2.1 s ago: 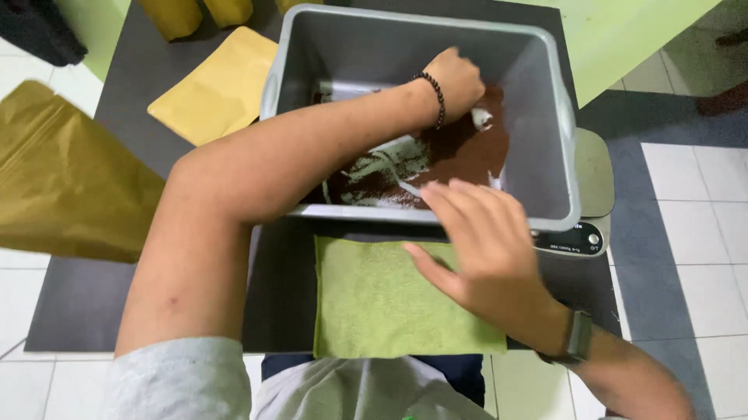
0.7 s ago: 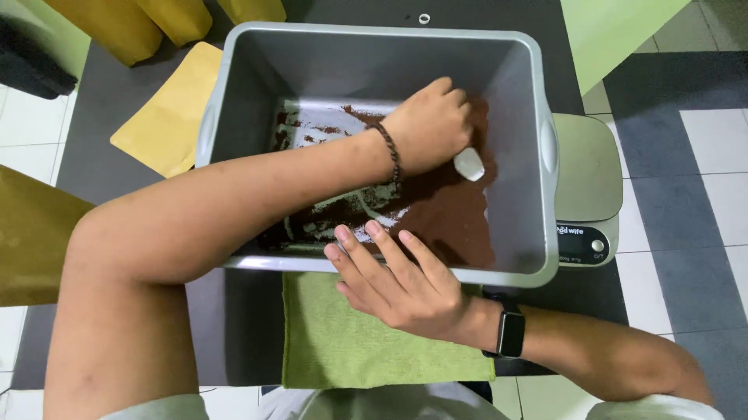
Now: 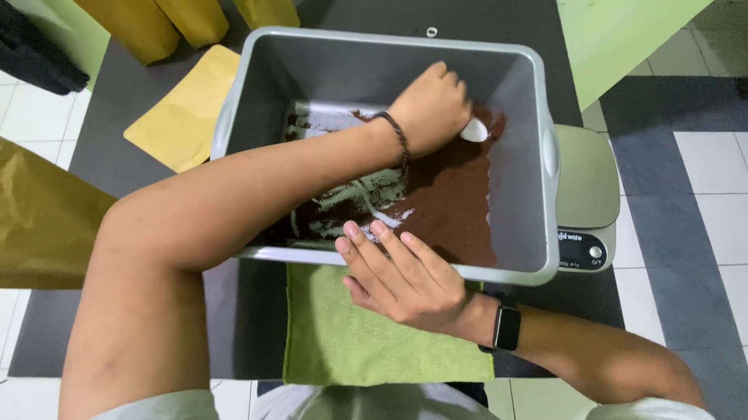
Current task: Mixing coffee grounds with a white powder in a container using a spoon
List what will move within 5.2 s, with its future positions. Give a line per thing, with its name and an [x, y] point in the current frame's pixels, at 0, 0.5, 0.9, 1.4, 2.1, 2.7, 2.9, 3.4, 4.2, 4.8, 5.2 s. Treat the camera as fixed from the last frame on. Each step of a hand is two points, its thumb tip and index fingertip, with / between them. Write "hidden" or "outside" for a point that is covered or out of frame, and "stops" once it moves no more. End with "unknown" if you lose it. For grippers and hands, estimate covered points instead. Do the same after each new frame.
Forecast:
white plastic spoon: [473, 129] [459, 143] [447, 154] [470, 187] [475, 147] [465, 120] [468, 119] [471, 134] [476, 160] [463, 131] [467, 120]
left hand: [464, 113]/[448, 118] [442, 104]/[427, 97] [434, 133]/[421, 133] [461, 161]/[445, 162] [461, 124]/[453, 129] [449, 102]/[440, 110] [453, 108]/[440, 111] [428, 106]/[418, 109] [463, 129]/[458, 144] [457, 118]/[444, 125] [447, 109]/[440, 117]

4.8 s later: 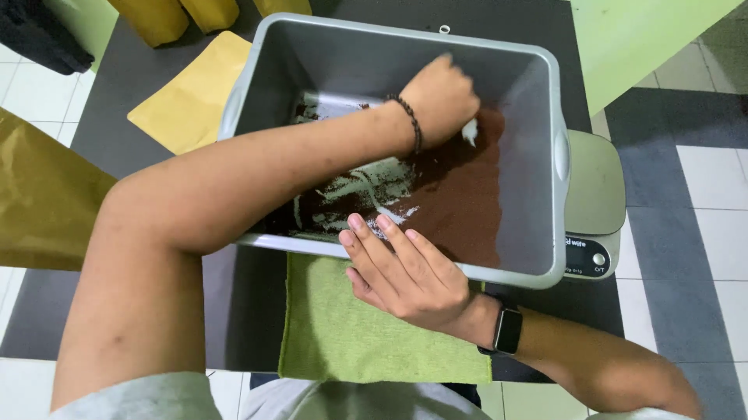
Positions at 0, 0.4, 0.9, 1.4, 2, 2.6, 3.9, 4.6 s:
white plastic spoon: [470, 131] [474, 120] [475, 172] [476, 214] [474, 192] [473, 169] [459, 182] [475, 167]
left hand: [464, 117]/[451, 123] [454, 108]/[447, 116] [467, 143]/[457, 151] [475, 179]/[462, 183] [482, 169]/[463, 165] [467, 140]/[453, 146] [465, 165]/[469, 166] [471, 141]/[455, 145]

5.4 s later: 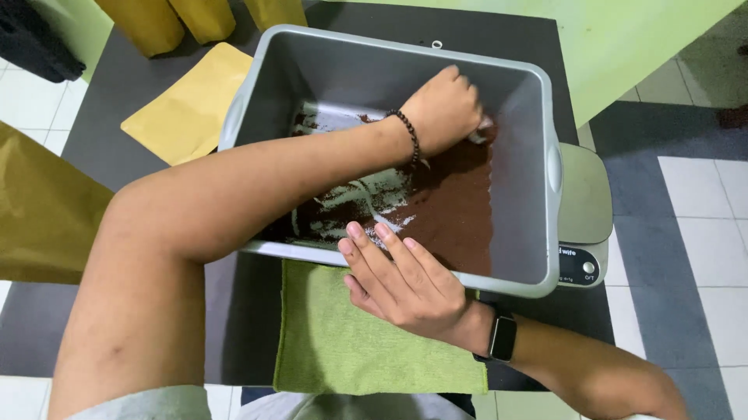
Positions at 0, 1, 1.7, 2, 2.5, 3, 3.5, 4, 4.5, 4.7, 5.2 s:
white plastic spoon: [480, 128] [464, 127] [469, 163] [470, 172] [472, 203] [478, 198] [479, 159] [473, 141] [484, 153] [468, 149] [455, 124]
left hand: [461, 124]/[449, 131] [448, 113]/[445, 128] [455, 138]/[448, 151] [467, 152]/[456, 159] [476, 184]/[464, 180] [476, 171]/[463, 178] [474, 139]/[461, 144] [465, 126]/[454, 134] [474, 136]/[469, 141] [462, 131]/[450, 139] [449, 103]/[437, 110]

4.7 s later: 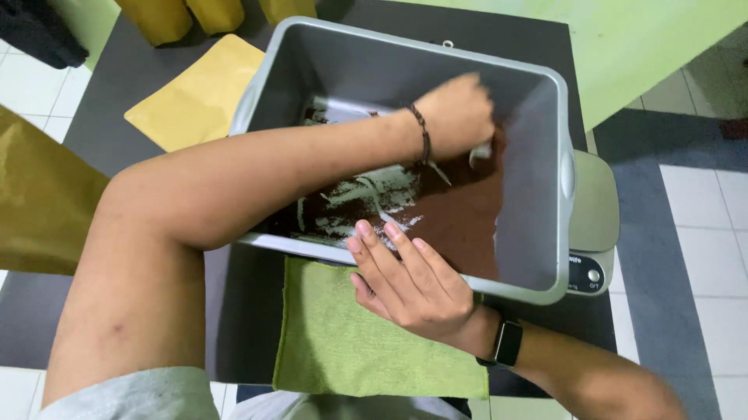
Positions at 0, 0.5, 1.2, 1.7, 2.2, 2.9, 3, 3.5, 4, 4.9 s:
white plastic spoon: [480, 152] [468, 126] [460, 118] [500, 107] [493, 146] [470, 146] [466, 193] [482, 151] [471, 232] [496, 179]
left hand: [475, 133]/[462, 141] [463, 105]/[450, 111] [465, 108]/[456, 112] [482, 103]/[473, 105] [463, 126]/[448, 133] [448, 112]/[442, 130] [449, 112]/[442, 129] [470, 147]/[455, 153] [475, 195]/[462, 200] [488, 161]/[480, 164]

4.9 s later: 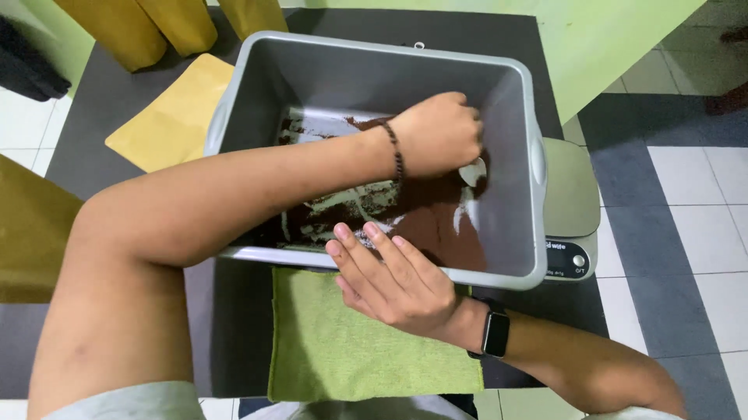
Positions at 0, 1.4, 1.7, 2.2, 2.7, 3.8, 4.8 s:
white plastic spoon: [472, 171] [444, 156] [471, 143] [435, 116] [443, 199] [456, 157] [455, 136]
left hand: [463, 154]/[456, 158] [451, 145]/[427, 139] [453, 132]/[432, 137] [426, 109]/[417, 113] [447, 194]/[425, 169] [454, 138]/[440, 145] [444, 111]/[432, 124]

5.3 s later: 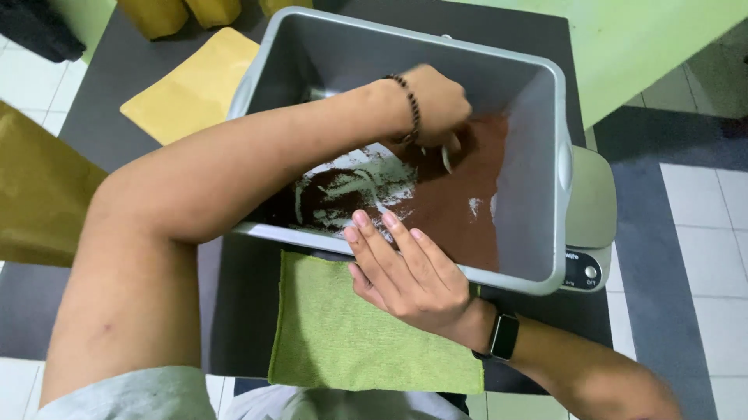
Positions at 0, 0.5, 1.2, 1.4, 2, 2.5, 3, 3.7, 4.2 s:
white plastic spoon: [446, 157] [457, 109] [490, 148] [485, 125] [482, 133] [465, 154] [458, 111] [441, 107] [447, 170]
left hand: [436, 124]/[425, 119] [439, 100]/[438, 105] [468, 132]/[454, 137] [470, 125]/[463, 120] [460, 140]/[443, 140] [442, 147]/[430, 146] [430, 120]/[423, 123] [413, 121]/[405, 120] [408, 160]/[401, 163]
right hand: [350, 265]/[346, 226] [349, 267]/[344, 225] [347, 268]/[342, 227] [348, 268]/[343, 227] [349, 268]/[345, 228] [365, 276]/[355, 232] stops

